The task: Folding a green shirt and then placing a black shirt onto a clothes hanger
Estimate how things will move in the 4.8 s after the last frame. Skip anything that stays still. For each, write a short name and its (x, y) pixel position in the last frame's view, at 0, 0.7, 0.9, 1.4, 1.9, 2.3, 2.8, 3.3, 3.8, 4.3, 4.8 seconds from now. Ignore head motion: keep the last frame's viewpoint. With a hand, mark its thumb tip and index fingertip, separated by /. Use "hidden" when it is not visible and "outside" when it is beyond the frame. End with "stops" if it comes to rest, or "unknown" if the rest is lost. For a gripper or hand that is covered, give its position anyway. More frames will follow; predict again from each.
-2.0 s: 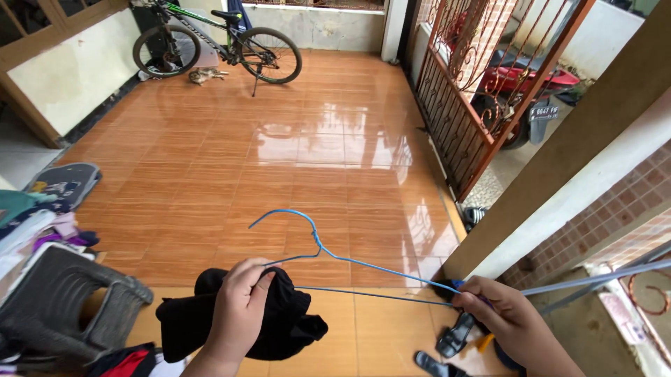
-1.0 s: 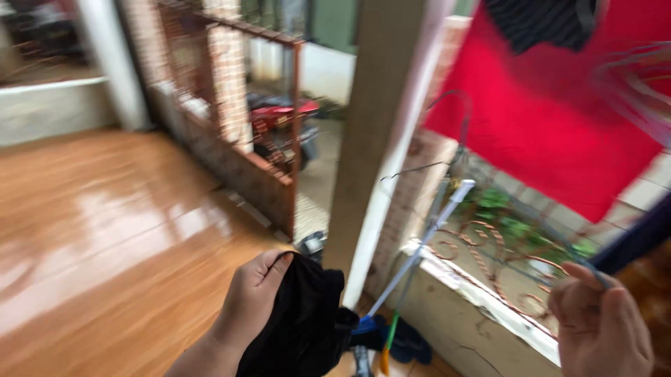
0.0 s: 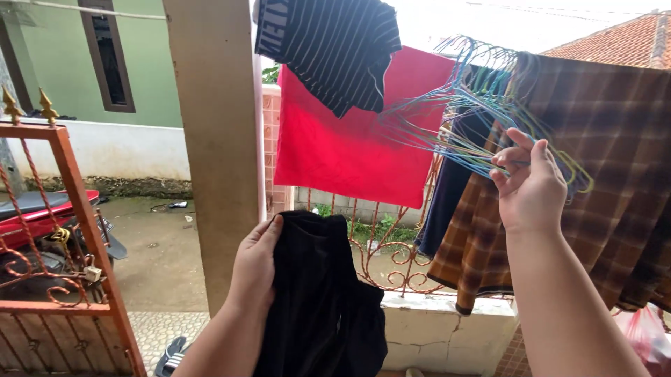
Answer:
black shorts: (320, 298) outside outside outside outside outside outside hidden outside outside outside
left hand: (279, 218)/(288, 220) (374, 333)/(379, 341) outside outside outside outside outside unknown
right hand: (543, 141)/(513, 132) outside/(412, 342) outside outside outside outside unknown

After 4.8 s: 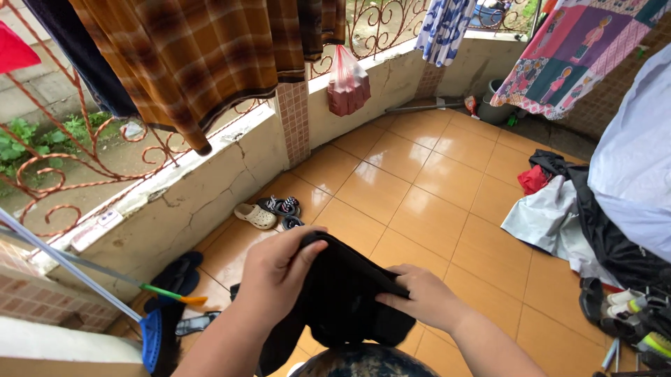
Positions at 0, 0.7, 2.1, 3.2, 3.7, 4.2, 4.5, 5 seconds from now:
black shorts: (346, 295) (265, 243) (313, 265) (298, 232) (313, 234) (328, 264) (312, 288) (309, 289)
left hand: (323, 246)/(325, 233) (169, 168)/(180, 166) (308, 227)/(307, 249) (236, 169)/(253, 175) (254, 177)/(263, 190) (309, 219)/(310, 218) (337, 248)/(325, 259) (318, 251)/(298, 265)
right hand: (378, 297)/(384, 294) (394, 268)/(402, 266) (341, 266)/(347, 273) (411, 251)/(408, 244) (450, 244)/(451, 237) (398, 233)/(397, 228) (331, 255)/(336, 239) (341, 256)/(335, 252)

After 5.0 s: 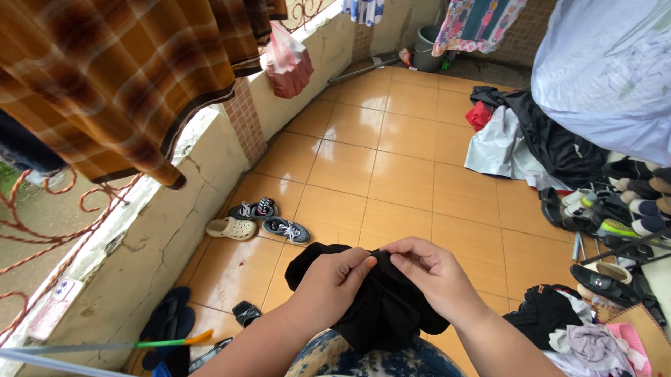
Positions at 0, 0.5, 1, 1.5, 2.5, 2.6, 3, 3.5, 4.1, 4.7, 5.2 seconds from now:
black shorts: (377, 302) (366, 320) (363, 309) (343, 268) outside outside outside outside outside outside outside
left hand: (374, 260)/(357, 281) (370, 295)/(354, 302) (345, 280)/(356, 268) (271, 246)/(289, 237) outside/(435, 338) outside/(474, 375) outside outside outside outside outside
right hand: (395, 256)/(384, 253) (360, 284)/(353, 282) (400, 267)/(373, 246) (461, 252)/(439, 217) outside/(516, 352) outside outside/(534, 375) outside outside outside outside

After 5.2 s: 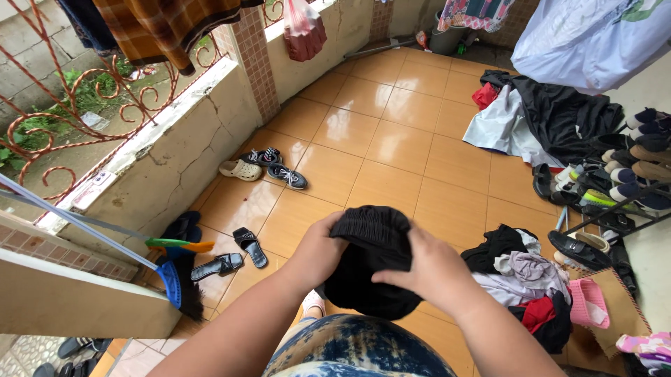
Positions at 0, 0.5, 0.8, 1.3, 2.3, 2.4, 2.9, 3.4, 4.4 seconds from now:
black shorts: (369, 260) (388, 257) (372, 261) (380, 271) (349, 241) (348, 235) (360, 222) (317, 187) (281, 196)
left hand: (348, 240)/(366, 221) (352, 255)/(362, 206) (339, 236)/(355, 224) (346, 244)/(352, 233) (362, 259)/(369, 228) (359, 243)/(355, 218) (318, 214)/(307, 219) (277, 224)/(271, 213) (314, 189)/(323, 188)
right hand: (376, 275)/(411, 224) (418, 239)/(413, 218) (381, 288)/(390, 259) (412, 286)/(394, 270) (364, 267)/(361, 262) (369, 253)/(367, 240) (356, 173)/(346, 184) (351, 148)/(341, 137) (316, 211)/(340, 155)

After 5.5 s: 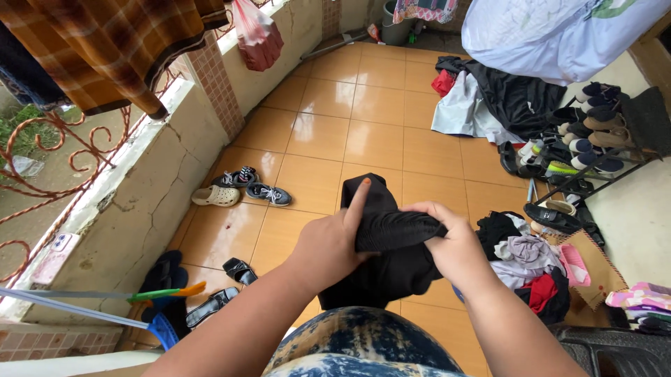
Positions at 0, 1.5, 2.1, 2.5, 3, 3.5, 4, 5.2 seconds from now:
black shorts: (383, 249) (383, 309) (378, 295) (387, 304) (430, 295) (432, 289) (369, 273) (445, 305)
left hand: (368, 255)/(363, 180) (358, 262)/(369, 236) (353, 269)/(382, 263) (415, 283)/(406, 312) (346, 268)/(373, 270) (350, 269)/(372, 264) (436, 293)/(424, 313) (405, 331)/(383, 342)
right hand: (413, 230)/(402, 207) (399, 331)/(387, 318) (423, 234)/(419, 228) (461, 261)/(411, 251) (491, 241)/(485, 235) (546, 238)/(546, 219) (444, 329)/(427, 299) (510, 268)/(474, 243)

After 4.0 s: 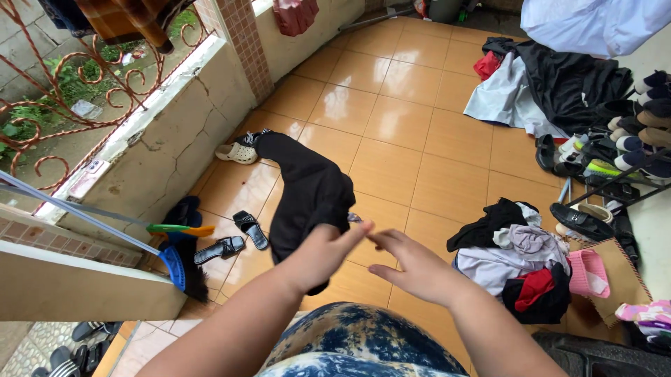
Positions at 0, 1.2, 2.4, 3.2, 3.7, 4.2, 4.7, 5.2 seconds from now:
black shorts: (309, 204) (386, 253) (332, 166) (261, 169) (265, 154) (269, 156) (248, 162) (263, 186)
left hand: (368, 232)/(359, 254) (340, 268)/(322, 279) (220, 141)/(204, 156) (216, 121)/(204, 127) (209, 127)/(212, 121) (212, 143)/(225, 153) (186, 142)/(185, 151) (196, 148)/(207, 154)
right hand: (373, 269)/(367, 242) (461, 227)/(431, 199) (460, 145)/(461, 108) (336, 179)/(299, 175) (333, 157)/(331, 140) (328, 141)/(333, 127) (313, 157)/(328, 142) (359, 152)/(355, 163)

